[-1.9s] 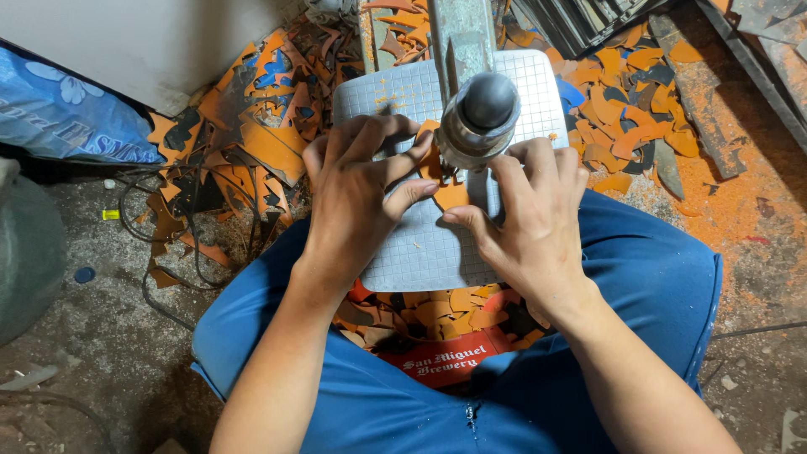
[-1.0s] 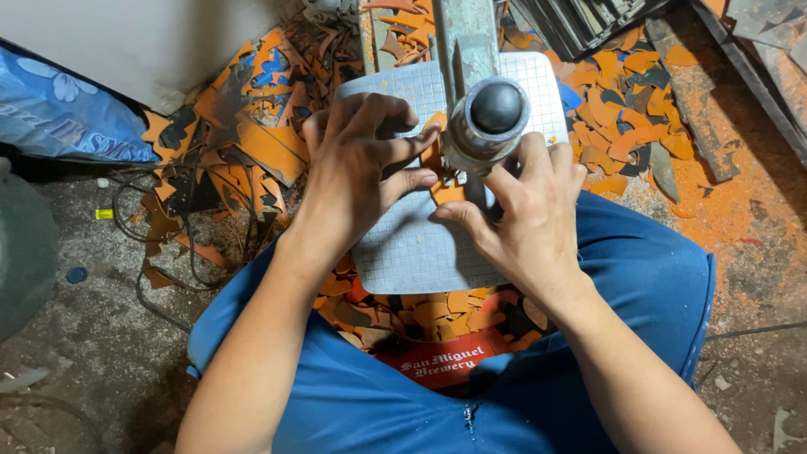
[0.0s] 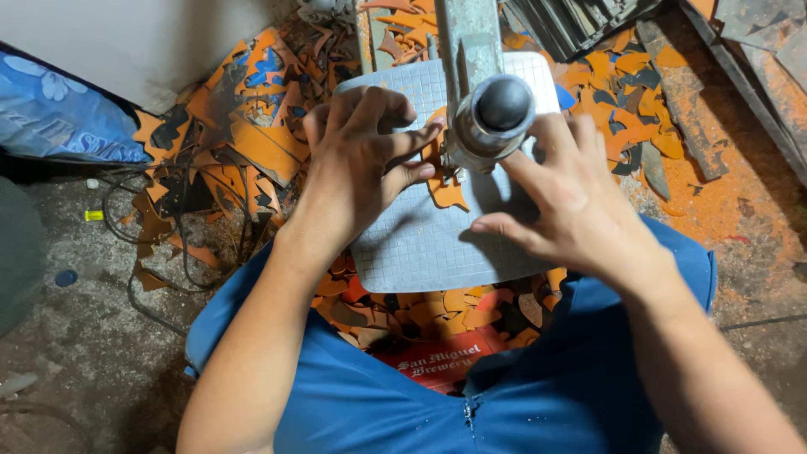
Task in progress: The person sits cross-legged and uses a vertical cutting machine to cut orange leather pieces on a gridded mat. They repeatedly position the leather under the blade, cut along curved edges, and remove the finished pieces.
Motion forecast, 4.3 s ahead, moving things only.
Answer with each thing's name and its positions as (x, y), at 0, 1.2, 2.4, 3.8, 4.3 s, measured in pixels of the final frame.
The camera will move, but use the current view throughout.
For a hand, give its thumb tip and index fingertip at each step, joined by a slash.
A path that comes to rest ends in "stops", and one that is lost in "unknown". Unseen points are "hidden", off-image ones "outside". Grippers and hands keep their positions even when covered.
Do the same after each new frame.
orange leather piece: (438, 172) (435, 172) (431, 165) (426, 129) (406, 197)
left hand: (430, 179)/(421, 148) (439, 209)/(426, 152) (431, 197)/(431, 154) (421, 166)/(421, 105) (419, 257)/(392, 203)
right hand: (472, 232)/(488, 156) (477, 200)/(490, 175) (485, 191)/(491, 174) (493, 194)/(496, 174) (522, 218)/(531, 210)

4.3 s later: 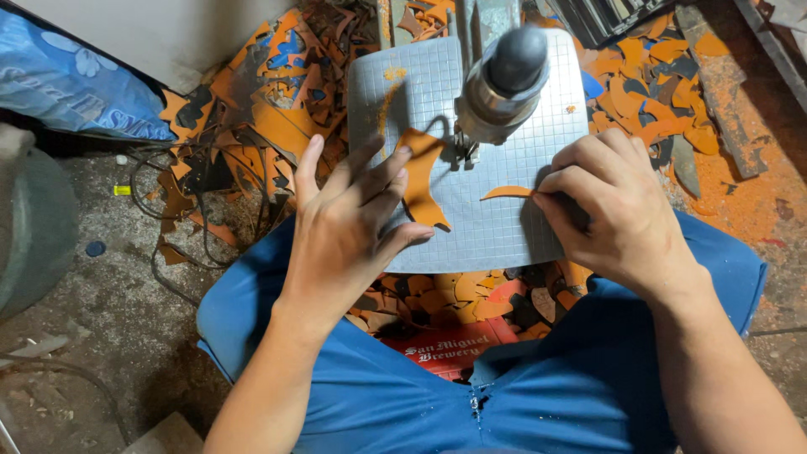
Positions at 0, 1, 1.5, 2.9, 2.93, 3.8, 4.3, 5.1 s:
orange leather piece: (420, 177) (482, 225) (498, 214) (490, 167) (490, 167) (492, 162) stops
left hand: (431, 238)/(405, 183) (421, 296)/(462, 249) (466, 236)/(461, 221) (457, 194)/(453, 192) (458, 194)/(452, 193) (458, 189)/(449, 189) (459, 187)/(446, 190) (457, 180)/(445, 183)
right hand: (540, 201)/(549, 193) (531, 239)/(522, 203) (509, 245)/(521, 216) (510, 180)/(509, 149) (510, 180)/(509, 149) (509, 174)/(508, 140) (513, 172)/(517, 133) (509, 172)/(517, 135)

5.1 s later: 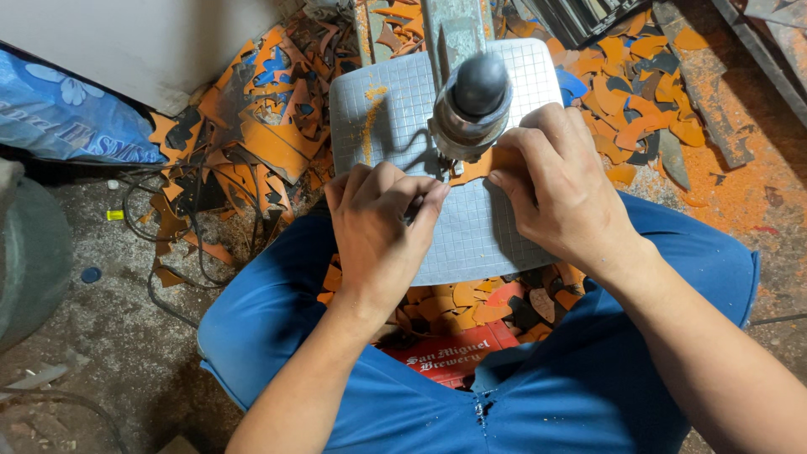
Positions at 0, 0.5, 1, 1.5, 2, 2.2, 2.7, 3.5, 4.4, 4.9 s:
orange leather piece: (480, 165) (480, 165) (481, 166) (480, 169) (481, 171) (481, 170) (482, 169) (482, 167) (487, 159) (509, 156)
left hand: (445, 189)/(434, 193) (444, 189)/(434, 189) (440, 185)/(433, 185) (434, 182)/(426, 179) (430, 177)/(422, 173) (432, 174)/(423, 171) (436, 170)/(422, 169) (437, 164)/(419, 166) (430, 151)/(416, 152) (414, 165)/(417, 151)
right hand: (496, 179)/(501, 143) (495, 177)/(501, 142) (493, 179)/(505, 146) (491, 183)/(506, 160) (487, 187)/(506, 168) (486, 186)/(507, 164) (487, 183)/(507, 162) (486, 181)/(507, 164) (486, 173)/(510, 159) (516, 176)/(543, 160)

